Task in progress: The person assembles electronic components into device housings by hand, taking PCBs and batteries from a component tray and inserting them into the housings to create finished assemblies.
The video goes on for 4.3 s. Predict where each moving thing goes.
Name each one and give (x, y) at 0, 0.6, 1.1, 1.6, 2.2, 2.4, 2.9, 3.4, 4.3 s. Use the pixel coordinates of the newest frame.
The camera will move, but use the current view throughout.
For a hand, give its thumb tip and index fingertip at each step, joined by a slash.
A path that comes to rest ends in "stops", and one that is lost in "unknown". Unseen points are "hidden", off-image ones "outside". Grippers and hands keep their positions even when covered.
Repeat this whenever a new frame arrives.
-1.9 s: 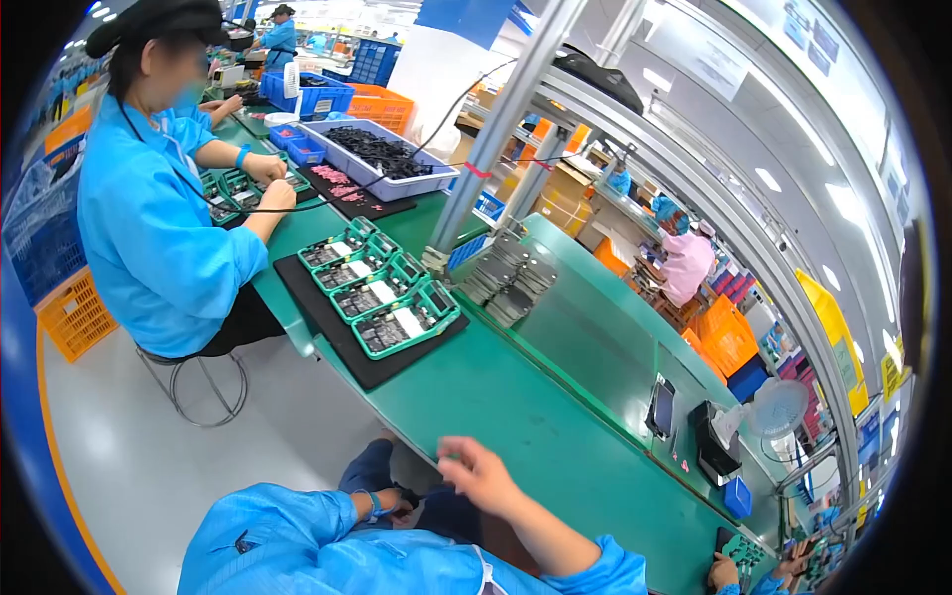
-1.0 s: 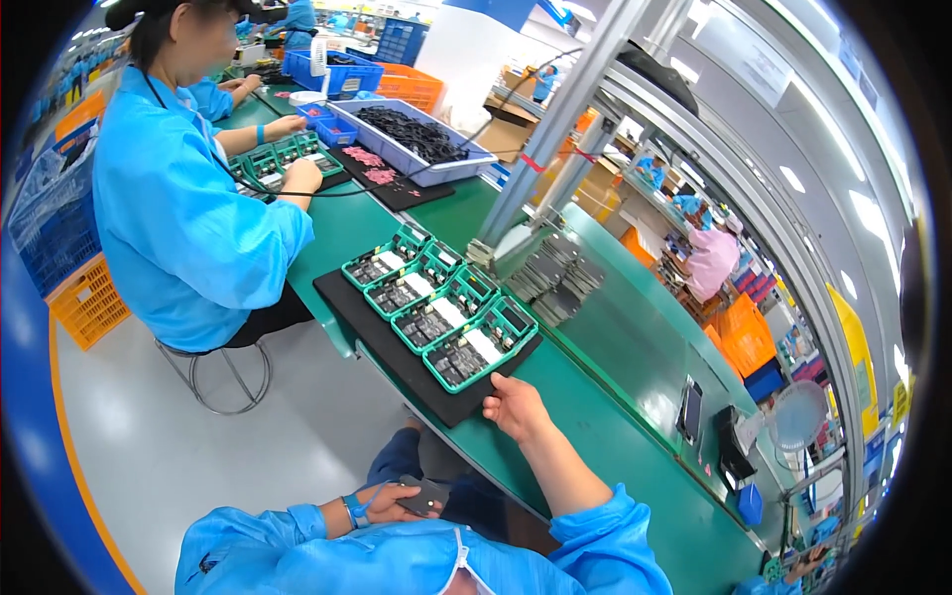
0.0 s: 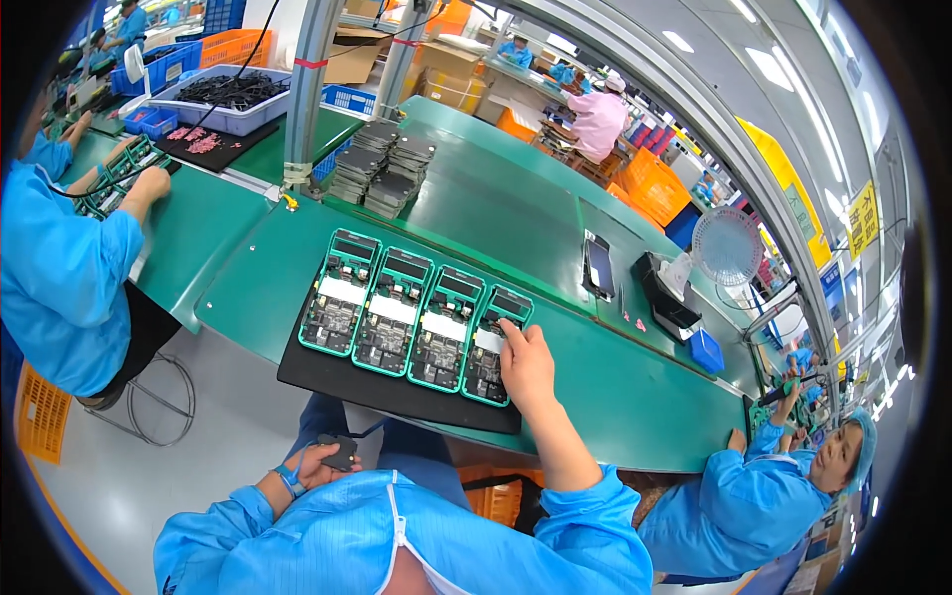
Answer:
dark gray cover plate: (336, 452) (341, 449) (342, 447) (343, 449) (344, 450) (348, 450) (364, 448) (360, 440) (354, 446)
left hand: (337, 447)/(354, 455) (340, 444)/(357, 453) (342, 445)/(357, 452) (343, 445)/(358, 452) (344, 446)/(359, 454) (348, 446)/(362, 453) (356, 439)/(371, 455) stops
right hand: (509, 347)/(505, 331) (507, 341)/(506, 324) (511, 338)/(510, 328) (510, 339)/(507, 324) (512, 341)/(509, 325) (515, 341)/(513, 327) (563, 330)/(570, 313) (621, 303)/(627, 300) (630, 330)/(631, 332)

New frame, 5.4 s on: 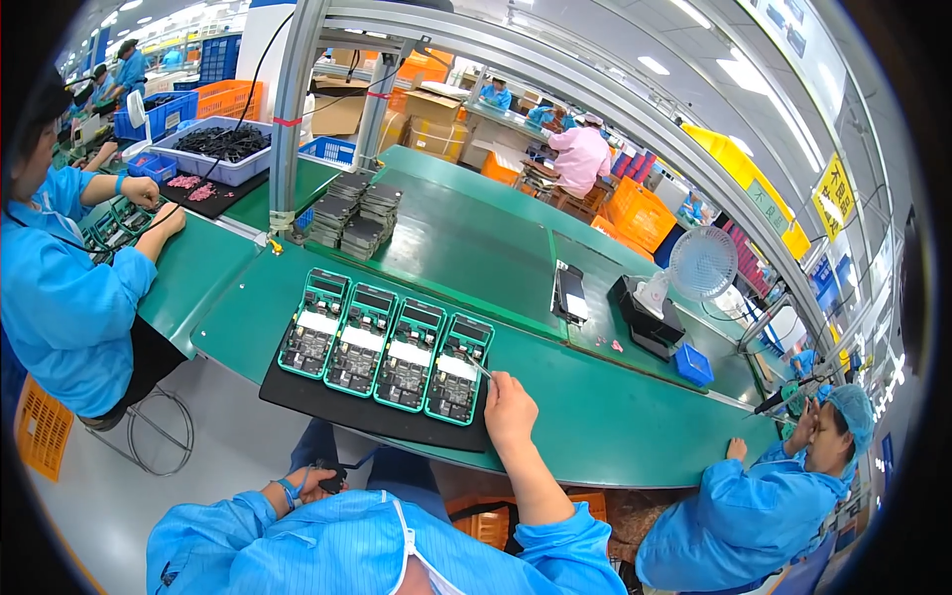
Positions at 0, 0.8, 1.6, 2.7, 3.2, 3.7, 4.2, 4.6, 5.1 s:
metal tweezers: (478, 367) (482, 365) (486, 356) (611, 331) (586, 304) (594, 322) stops
dark gray cover plate: hidden hidden hidden hidden hidden hidden (362, 468) (422, 452) (445, 393)
dark gray cover plate: (330, 477) (331, 476) (331, 477) (329, 467) (334, 456) (325, 468) (343, 472) (371, 460) (367, 453)
left hand: (333, 473)/(343, 487) (334, 473)/(343, 483) (334, 473)/(344, 485) (330, 467)/(342, 481) (332, 452)/(343, 462) (323, 466)/(339, 467) (352, 469)/(376, 462) (366, 457)/(397, 451) (356, 445)/(389, 448)
right hand: (494, 385)/(494, 379) (501, 380)/(500, 373) (505, 360)/(503, 353) (617, 343)/(615, 336) (587, 312)/(586, 306) (486, 407)/(472, 394) (371, 506)/(363, 469) (431, 478)/(419, 448) (451, 415)/(439, 395)

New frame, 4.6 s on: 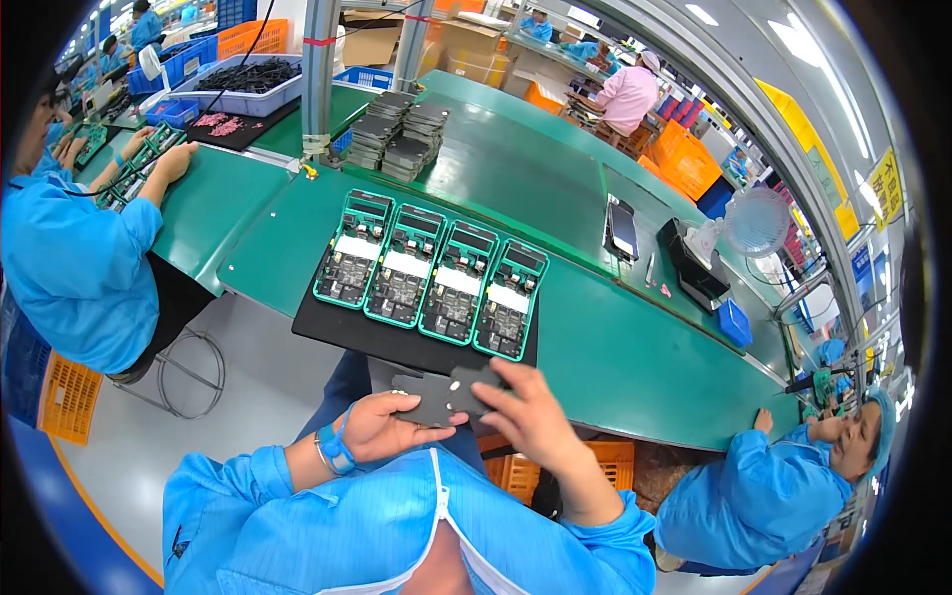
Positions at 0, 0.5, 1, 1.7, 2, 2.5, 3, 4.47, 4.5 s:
dark gray cover plate: (476, 391) (501, 326) (496, 333) stops
dark gray cover plate: hidden hidden (420, 378) (434, 306) stops
dark gray cover plate: hidden hidden hidden hidden (345, 353) (357, 285) (351, 284) (320, 298) (320, 298)
dark gray cover plate: (424, 400) (418, 392) (396, 379) (344, 354) (336, 363) (307, 349) hidden (250, 342) (250, 340)
left hand: (419, 398)/(453, 391) (407, 383)/(442, 386) (397, 375)/(425, 362) (331, 354)/(367, 342) (333, 360)/(363, 346) (294, 345)/(329, 337) unknown
right hand: (488, 422)/(479, 389) (511, 351)/(500, 329) (438, 410)/(424, 369) (441, 337)/(428, 311) (383, 393)/(361, 343) (378, 317)/(363, 288) (360, 335)/(354, 294) (290, 384)/(282, 370) (290, 400)/(281, 390)

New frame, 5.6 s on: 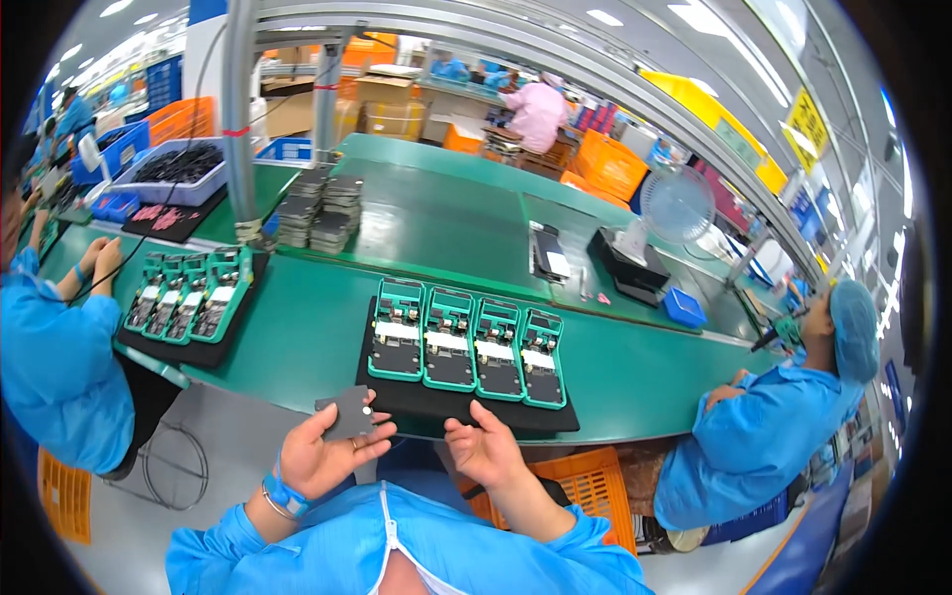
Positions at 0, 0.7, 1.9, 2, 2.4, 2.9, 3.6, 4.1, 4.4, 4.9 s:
black mat with four green housings: (466, 357) (623, 367) stops
black mat with four green housings: (190, 302) (190, 302) (200, 307) (219, 318) (371, 350) (380, 353) stops
dark gray cover plate: (544, 387) (673, 396) (673, 396) (673, 396) (673, 396) (673, 396) (673, 396) (673, 396) hidden hidden
dark gray cover plate: (500, 378) (660, 387) (660, 387) (660, 387) (660, 387) (660, 387) (660, 387) (660, 387) hidden hidden
dark gray cover plate: (449, 367) (641, 378) (641, 378) (641, 378) (641, 378) (641, 378) (641, 378) (641, 378) (641, 378) hidden
dark gray cover plate: (396, 356) (612, 367) (612, 367) (612, 367) (612, 367) (612, 367) (612, 367) (612, 367) (612, 367) hidden
dark gray cover plate: (347, 414) (341, 463) (310, 473) (311, 476) (319, 474) (325, 473) (364, 457) (469, 372) (455, 373) (452, 375)
left hand: (334, 405)/(368, 397) (315, 465)/(346, 459) (283, 475)/(305, 481) (282, 477)/(305, 482) (296, 471)/(317, 477) (303, 468)/(327, 470) (337, 458)/(366, 458) (326, 459)/(339, 468) (331, 459)/(346, 473) (346, 469)/(352, 478)
right hand: (478, 403)/(452, 421) (651, 419)/(635, 421) (207, 344)/(208, 347) (233, 353)/(233, 357) (448, 397)/(444, 396) (466, 416)/(472, 396) (354, 484)/(342, 456) (464, 395)/(454, 369) (452, 396)/(436, 376) (423, 418)/(429, 380)

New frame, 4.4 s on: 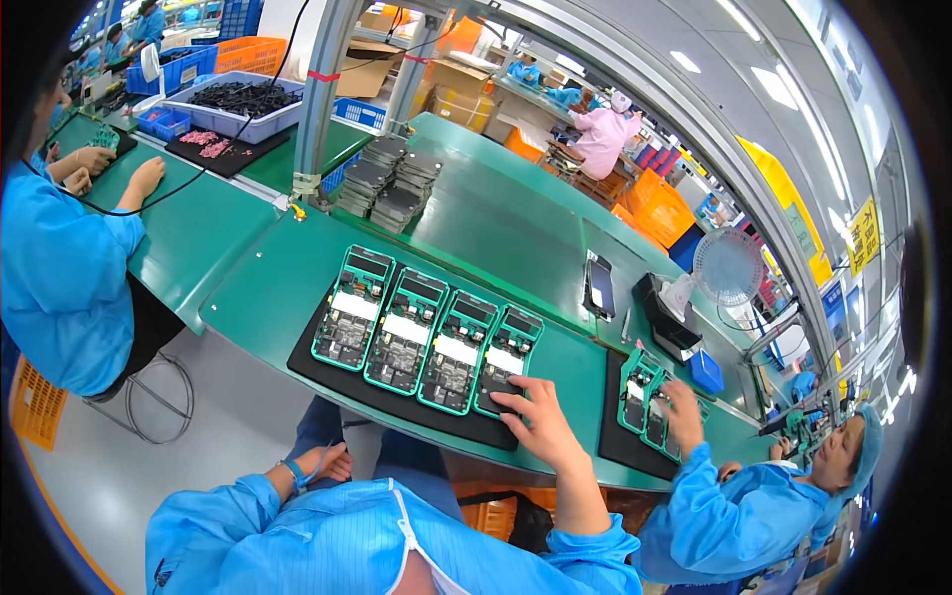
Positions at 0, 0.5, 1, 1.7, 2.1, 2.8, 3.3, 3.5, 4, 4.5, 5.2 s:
stack of dark gray cover plates: (397, 205) (397, 205) (397, 205) (397, 205) (397, 205) (397, 205) (392, 199) (396, 198) (413, 195) (366, 448) (376, 455)
left hand: (342, 446)/(351, 462) (356, 459)/(357, 469) (356, 493)/(354, 488) (352, 478)/(349, 469) (350, 465)/(348, 465) (338, 437)/(342, 448) (339, 434)/(346, 441) (337, 436)/(346, 439) (343, 436)/(348, 444) (307, 420)/(369, 439) (354, 462)/(381, 446)
right hand: (508, 420)/(499, 397) (472, 434)/(489, 398) (458, 433)/(487, 399) (389, 365)/(415, 340) (389, 339)/(409, 305) (363, 190)/(372, 168) (364, 206)/(377, 179) (371, 209)/(380, 181) (391, 204)/(395, 179) (361, 471)/(347, 429) (408, 493)/(396, 462)

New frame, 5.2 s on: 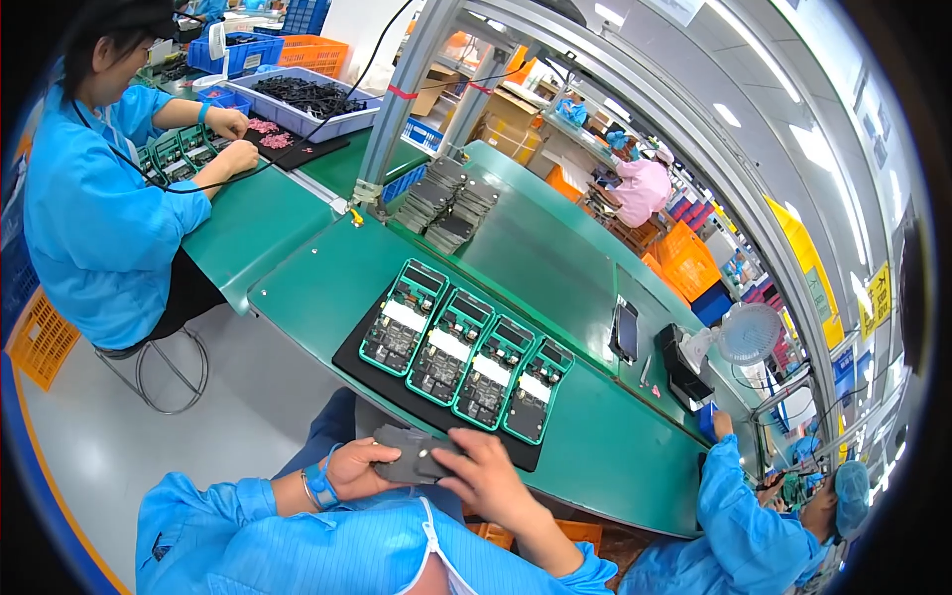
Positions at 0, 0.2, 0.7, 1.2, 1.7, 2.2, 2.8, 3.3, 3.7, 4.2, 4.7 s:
stack of dark gray cover plates: (405, 454) (402, 450) (396, 446) (385, 447) (372, 436) (367, 438) (372, 442) (372, 443) (359, 437) hidden hidden
dark gray cover plate: (436, 457) (487, 396) (477, 393) stops
dark gray cover plate: hidden hidden hidden (396, 442) (424, 372) (420, 372) (423, 373) (423, 373) (423, 373) hidden hidden
dark gray cover plate: hidden hidden hidden hidden hidden hidden (377, 435) (379, 437) (380, 431) (373, 337) (365, 338)
left hand: (397, 451)/(422, 440) (394, 449)/(420, 437) (388, 446)/(412, 431) (379, 443)/(400, 430) (362, 429)/(387, 421) (355, 431)/(384, 422) (363, 439)/(383, 425) (362, 436)/(386, 427) (349, 427)/(376, 421) unknown
right hand: (444, 485)/(439, 453) (486, 427)/(488, 401) (471, 425)/(472, 396) (403, 483)/(393, 444) (424, 400)/(422, 373) (413, 412)/(418, 376) (386, 472)/(374, 436) (386, 476)/(380, 440) (393, 462)/(383, 427) (380, 365)/(379, 338) (376, 367)/(366, 344)

